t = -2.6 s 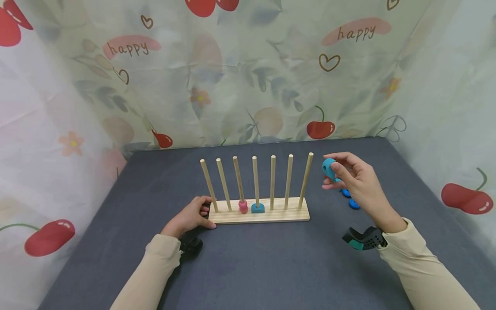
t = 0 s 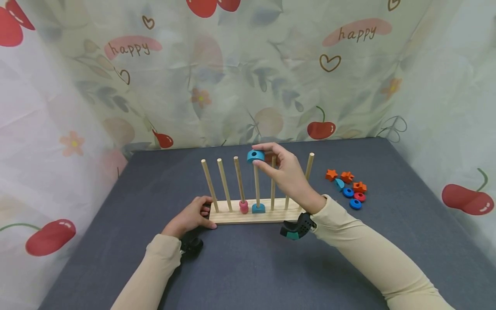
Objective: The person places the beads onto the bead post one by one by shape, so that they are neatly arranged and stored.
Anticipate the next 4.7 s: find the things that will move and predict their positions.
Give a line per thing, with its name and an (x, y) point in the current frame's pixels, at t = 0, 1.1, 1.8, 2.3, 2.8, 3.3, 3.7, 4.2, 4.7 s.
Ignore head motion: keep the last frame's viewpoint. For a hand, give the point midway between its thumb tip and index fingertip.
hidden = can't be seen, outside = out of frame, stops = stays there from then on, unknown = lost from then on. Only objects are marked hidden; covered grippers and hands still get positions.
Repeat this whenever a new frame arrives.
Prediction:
light blue semicircular bead: (256, 156) (257, 175) (257, 198) (258, 204) stops
right hand: (254, 156) (256, 173) (258, 195) (258, 200) (258, 200) (259, 201) (272, 210) (317, 199) (337, 172)

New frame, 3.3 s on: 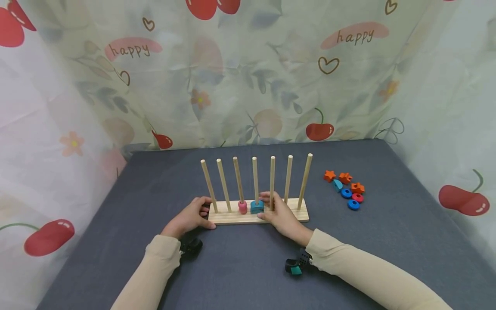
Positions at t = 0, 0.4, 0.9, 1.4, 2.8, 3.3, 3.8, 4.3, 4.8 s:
light blue semicircular bead: (338, 184) (338, 184) (338, 184) (338, 184) (339, 176) (334, 156) (326, 141) (307, 133) (276, 137)
right hand: (258, 202) (271, 211) (315, 200) (335, 172) (333, 175) (328, 155) (321, 143) (305, 135) (277, 139)

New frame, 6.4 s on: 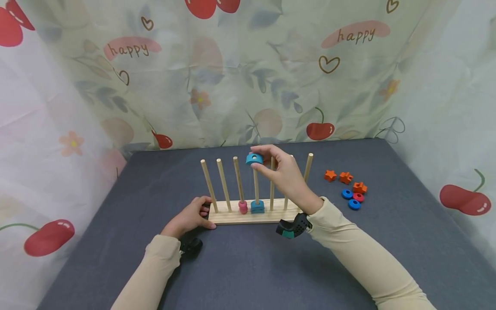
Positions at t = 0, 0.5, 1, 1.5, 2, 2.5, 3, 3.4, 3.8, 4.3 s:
light blue semicircular bead: (254, 159) (254, 164) (256, 180) (256, 197) (257, 202) stops
right hand: (252, 157) (255, 162) (256, 178) (256, 193) (257, 199) (256, 199) (259, 200) (268, 206) (281, 211) (314, 192)

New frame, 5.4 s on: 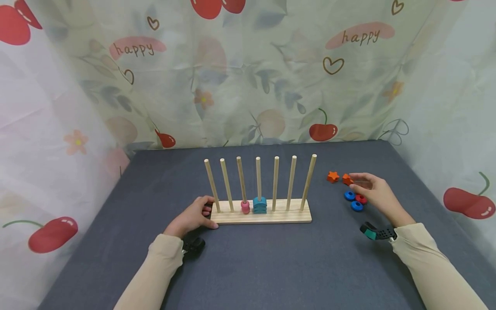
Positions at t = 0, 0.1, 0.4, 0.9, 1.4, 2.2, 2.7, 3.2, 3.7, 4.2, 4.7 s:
dark blue round bead: (350, 195) (350, 195) (350, 195) (348, 196) (348, 195) (347, 187) (338, 162) (327, 143) (302, 147) (282, 153) (278, 158)
right hand: (344, 178) (344, 181) (343, 187) (342, 191) (342, 191) (341, 184) (331, 159) (322, 143) (300, 146) (278, 153) (274, 158)

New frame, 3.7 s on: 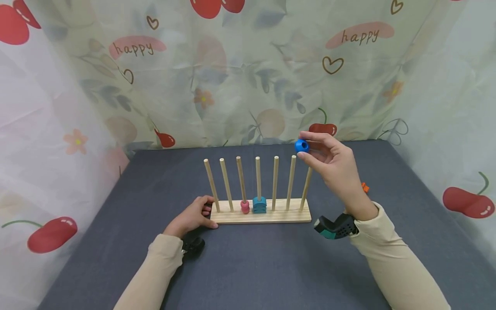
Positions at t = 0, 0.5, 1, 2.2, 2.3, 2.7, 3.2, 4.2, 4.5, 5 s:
dark blue round bead: (301, 146) (282, 152) (278, 158) (275, 187) (275, 190) (275, 201) (274, 206) stops
right hand: (299, 146) (278, 153) (274, 157) (273, 183) (273, 186) (273, 197) (273, 202) (274, 204) (274, 204) (278, 203)

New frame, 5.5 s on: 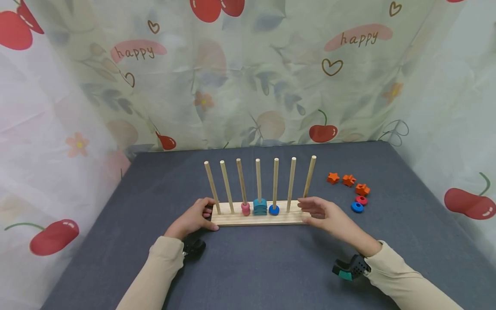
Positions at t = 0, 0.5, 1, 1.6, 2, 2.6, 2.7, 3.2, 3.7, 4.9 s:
dark blue round bead: (357, 208) (357, 208) (357, 208) (357, 206) (355, 207) (341, 192) (339, 189) (332, 176) (316, 161) (281, 157)
right hand: (298, 206) (335, 196) (353, 200) (350, 204) (349, 206) (335, 190) (333, 187) (326, 176) (310, 162) (277, 157)

